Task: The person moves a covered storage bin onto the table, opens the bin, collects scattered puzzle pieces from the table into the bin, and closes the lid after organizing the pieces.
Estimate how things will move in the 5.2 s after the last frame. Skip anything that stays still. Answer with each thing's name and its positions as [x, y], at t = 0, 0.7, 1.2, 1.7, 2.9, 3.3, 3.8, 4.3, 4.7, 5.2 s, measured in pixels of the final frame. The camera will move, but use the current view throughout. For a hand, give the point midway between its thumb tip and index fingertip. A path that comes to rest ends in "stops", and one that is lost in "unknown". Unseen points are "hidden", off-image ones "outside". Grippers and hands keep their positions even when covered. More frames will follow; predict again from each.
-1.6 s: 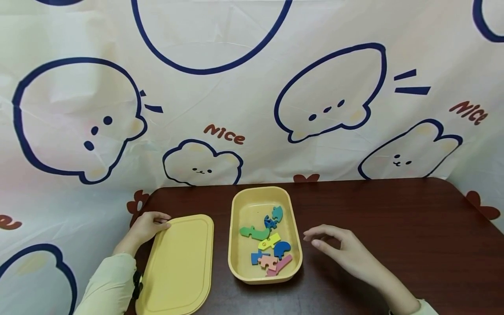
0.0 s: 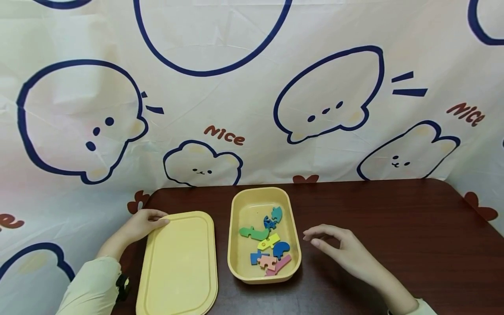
yellow plastic bin lid: [180, 262] [180, 260] [178, 256] [180, 253] [208, 247] [225, 241] [241, 237] [251, 233] [254, 235] [255, 236]
left hand: [164, 219] [163, 215] [160, 209] [159, 204] [190, 194] [205, 188] [220, 187] [228, 186] [230, 188] [233, 192]

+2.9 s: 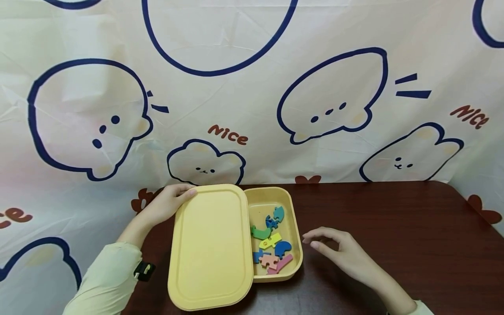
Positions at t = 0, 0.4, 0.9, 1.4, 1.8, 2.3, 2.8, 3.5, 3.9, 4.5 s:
yellow plastic bin lid: [211, 244] [227, 239] [244, 235] [254, 232] [256, 234] [257, 235] [262, 232] stops
left hand: [194, 192] [208, 187] [223, 186] [231, 185] [233, 187] [236, 191] [239, 191] [242, 190] stops

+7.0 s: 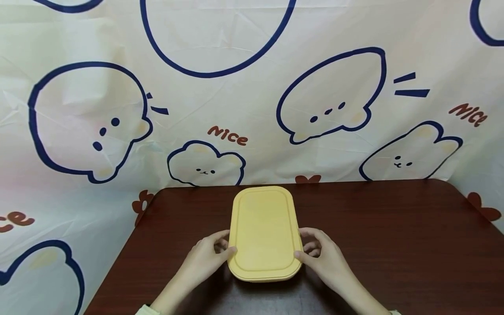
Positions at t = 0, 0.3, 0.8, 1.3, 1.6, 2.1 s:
left hand: [231, 239] [232, 239] [233, 238] [231, 227] [230, 221] unknown
right hand: [291, 242] [292, 240] [292, 241] [293, 233] [292, 226] unknown

